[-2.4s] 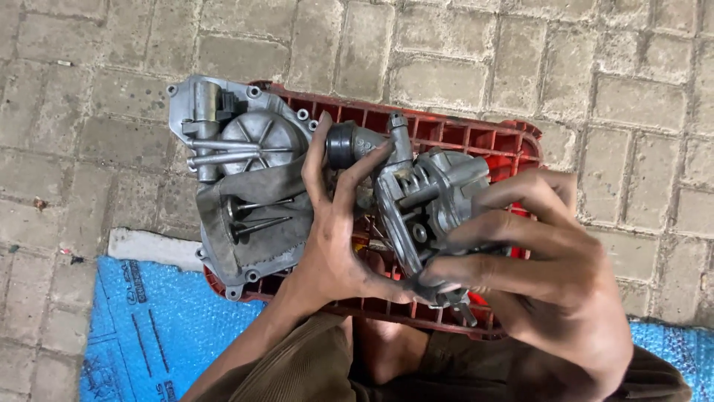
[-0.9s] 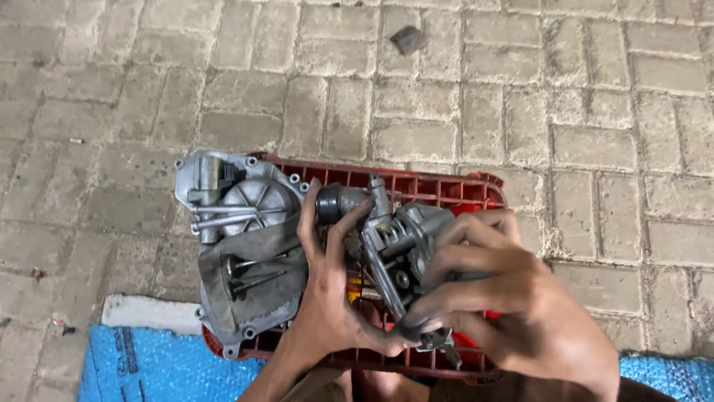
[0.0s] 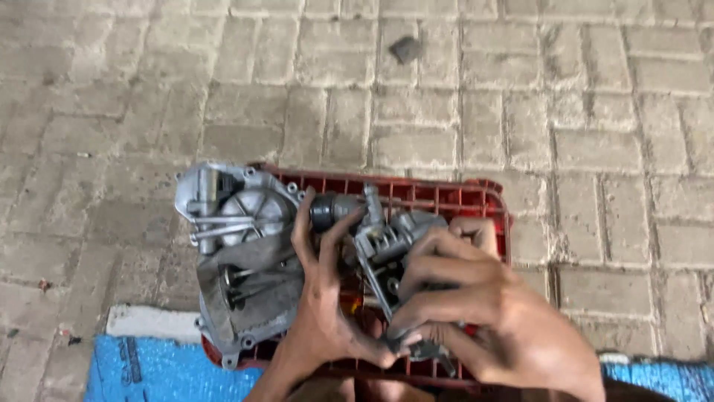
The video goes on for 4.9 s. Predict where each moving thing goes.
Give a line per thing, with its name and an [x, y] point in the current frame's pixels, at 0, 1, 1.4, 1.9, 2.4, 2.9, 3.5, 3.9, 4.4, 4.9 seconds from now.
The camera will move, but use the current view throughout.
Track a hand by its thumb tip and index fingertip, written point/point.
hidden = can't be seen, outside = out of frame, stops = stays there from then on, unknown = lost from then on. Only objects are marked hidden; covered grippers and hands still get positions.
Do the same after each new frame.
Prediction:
silver engine cylinder head: [399, 266] [404, 278] [414, 280] [412, 281] [411, 275] [412, 278] [410, 280] [412, 275] [417, 278] [411, 277]
dark folded sandpaper piece: [397, 339] [519, 300] [463, 343] [461, 342] [459, 333] [453, 332] [449, 329] [454, 331] [453, 332] [435, 311]
left hand: [410, 367]/[356, 214] [412, 355]/[337, 228] [418, 359]/[365, 220] [413, 361]/[370, 231] [412, 355]/[369, 227] [412, 359]/[370, 230] [410, 365]/[368, 231] [415, 356]/[368, 227] [416, 360]/[370, 228] [408, 361]/[363, 226]
right hand: [403, 344]/[408, 345] [528, 312]/[550, 309] [460, 352]/[479, 342] [458, 356]/[471, 347] [457, 351]/[465, 338] [453, 355]/[463, 348] [452, 355]/[459, 353] [463, 356]/[470, 336] [463, 357]/[472, 337] [443, 337]/[450, 323]

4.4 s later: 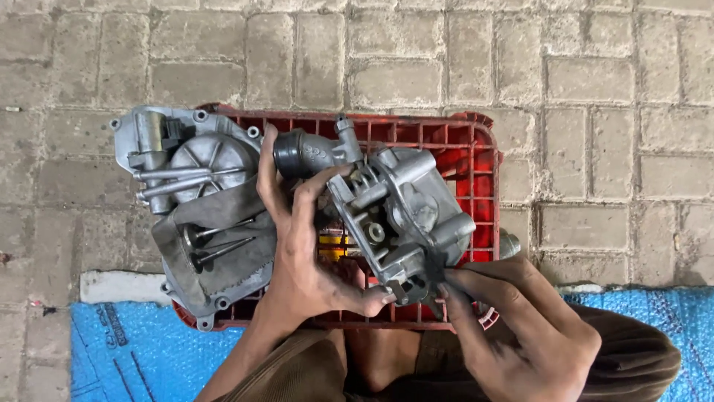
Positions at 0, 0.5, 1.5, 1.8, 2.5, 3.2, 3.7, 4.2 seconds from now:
dark folded sandpaper piece: [437, 271] [418, 251] [407, 236] [424, 272] [453, 280] [430, 280] [431, 297] [428, 296]
left hand: [399, 302]/[345, 167] [390, 303]/[337, 165] [392, 301]/[339, 166] [395, 299]/[342, 167] [389, 296]/[317, 182] [399, 312]/[342, 170] [399, 318]/[345, 170] [403, 305]/[343, 166]
right hand: [447, 295]/[457, 275] [426, 277]/[433, 262] [416, 262]/[420, 254] [435, 286]/[438, 283] [459, 293]/[472, 282] [437, 309]/[447, 290] [429, 312]/[442, 301] [445, 316]/[475, 306]

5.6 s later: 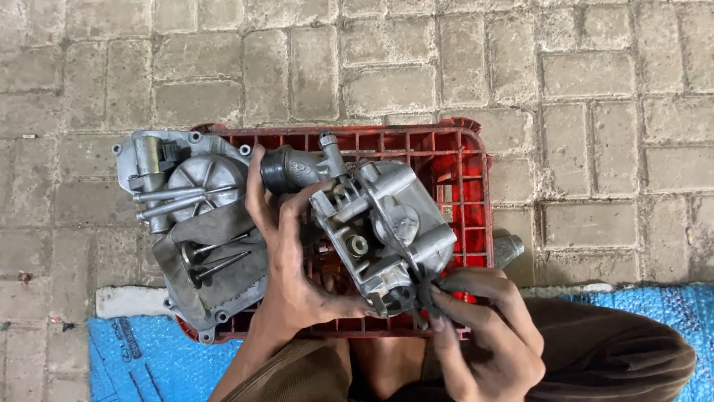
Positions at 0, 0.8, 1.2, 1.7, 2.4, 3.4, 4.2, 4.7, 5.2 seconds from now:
dark folded sandpaper piece: [427, 295] [419, 281] [424, 283] [422, 285] [431, 281] [402, 228] [403, 223] [405, 224] [411, 239]
left hand: [381, 319]/[326, 181] [379, 319]/[325, 178] [381, 317]/[317, 179] [379, 313]/[322, 177] [378, 311]/[323, 177] [392, 302]/[330, 175] [394, 312]/[309, 180] [380, 312]/[333, 172] [378, 305]/[336, 176]
right hand: [429, 321]/[435, 297] [430, 283]/[434, 286] [433, 283]/[434, 291] [434, 286]/[437, 290] [439, 287]/[448, 287] [394, 345]/[408, 239] [396, 336]/[408, 228] [402, 332]/[409, 236] [400, 358]/[415, 252]

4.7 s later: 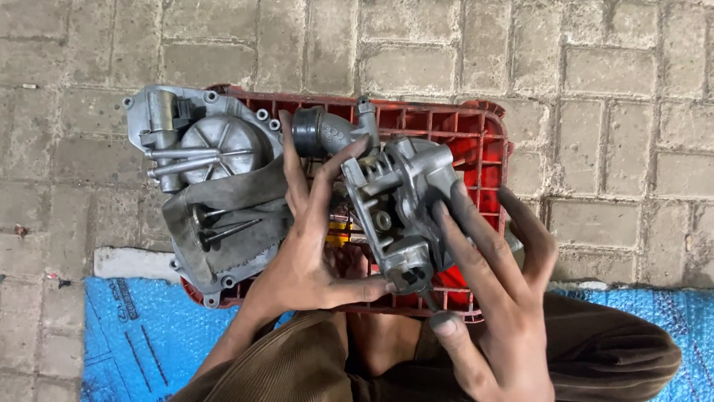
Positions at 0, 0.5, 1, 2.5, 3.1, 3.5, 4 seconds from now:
dark folded sandpaper piece: [436, 204] [440, 220] [440, 222] [540, 233] [444, 239] [439, 232] [562, 234]
left hand: [397, 293]/[361, 145] [393, 286]/[363, 149] [390, 288]/[364, 154] [393, 291]/[360, 152] [401, 299]/[363, 157] [403, 302]/[365, 161] [392, 298]/[355, 173]
right hand: [427, 314]/[437, 217] [423, 340]/[441, 235] [415, 328]/[437, 238] [519, 256]/[530, 243] [443, 289]/[441, 263] [430, 266]/[440, 246] [553, 255]/[570, 242]

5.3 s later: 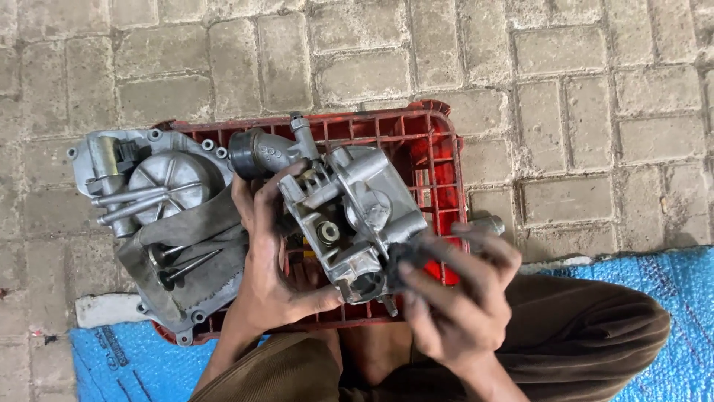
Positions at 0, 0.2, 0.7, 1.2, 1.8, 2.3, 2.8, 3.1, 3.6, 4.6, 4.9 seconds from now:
dark folded sandpaper piece: [404, 260] [427, 239] [408, 262] [435, 230] [399, 278] [400, 270] [403, 225] [371, 186] [378, 178] [363, 155] [364, 179]
left hand: [361, 303]/[303, 168] [359, 302]/[299, 166] [361, 302]/[301, 167] [359, 305]/[302, 171] [354, 304]/[300, 169] [356, 303]/[300, 169] [363, 304]/[304, 169] [362, 305]/[306, 172] [369, 303]/[265, 198] [367, 303]/[306, 171] [368, 300]/[311, 171]
right hand: [406, 278]/[406, 265] [429, 251]/[428, 244] [417, 276]/[420, 259] [432, 253]/[433, 238] [404, 292]/[404, 286] [418, 304]/[415, 265] [417, 235]/[422, 230] [378, 193]/[380, 181] [381, 189]/[385, 178] [372, 157]/[369, 147] [363, 199]/[366, 171]

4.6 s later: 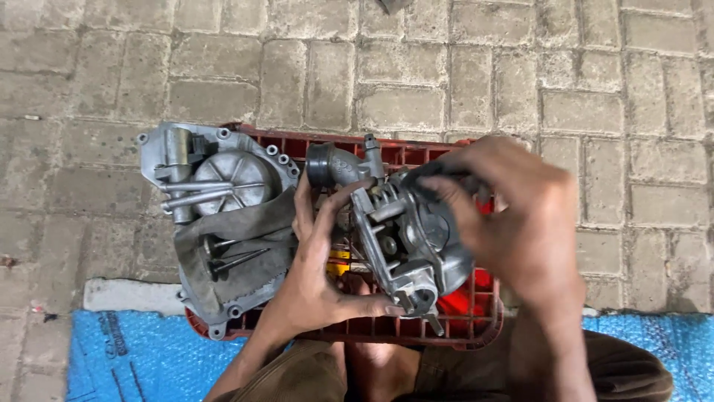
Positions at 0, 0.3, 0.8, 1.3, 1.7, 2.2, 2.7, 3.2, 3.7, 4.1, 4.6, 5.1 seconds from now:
dark folded sandpaper piece: [422, 182] [418, 203] [412, 176] [428, 194] [428, 224] [402, 190] [400, 197] [400, 213] [382, 218] [373, 226] [388, 223] [500, 284]
left hand: [401, 318]/[364, 188] [399, 316]/[365, 189] [396, 313]/[364, 192] [398, 318]/[366, 190] [397, 315]/[337, 197] [396, 318]/[352, 195] [398, 322]/[362, 195] [401, 324]/[367, 193] [399, 319]/[368, 190] [395, 320]/[364, 190] [400, 324]/[372, 195] [382, 309]/[326, 202]
right hand: [428, 185]/[430, 176] [413, 221]/[423, 196] [421, 182]/[426, 177] [422, 214]/[428, 182] [441, 228]/[435, 212] [408, 203]/[417, 198] [401, 212]/[418, 209] [406, 223]/[402, 207] [397, 228]/[392, 221] [381, 229]/[379, 219] [414, 220]/[415, 216] [500, 301]/[516, 275]

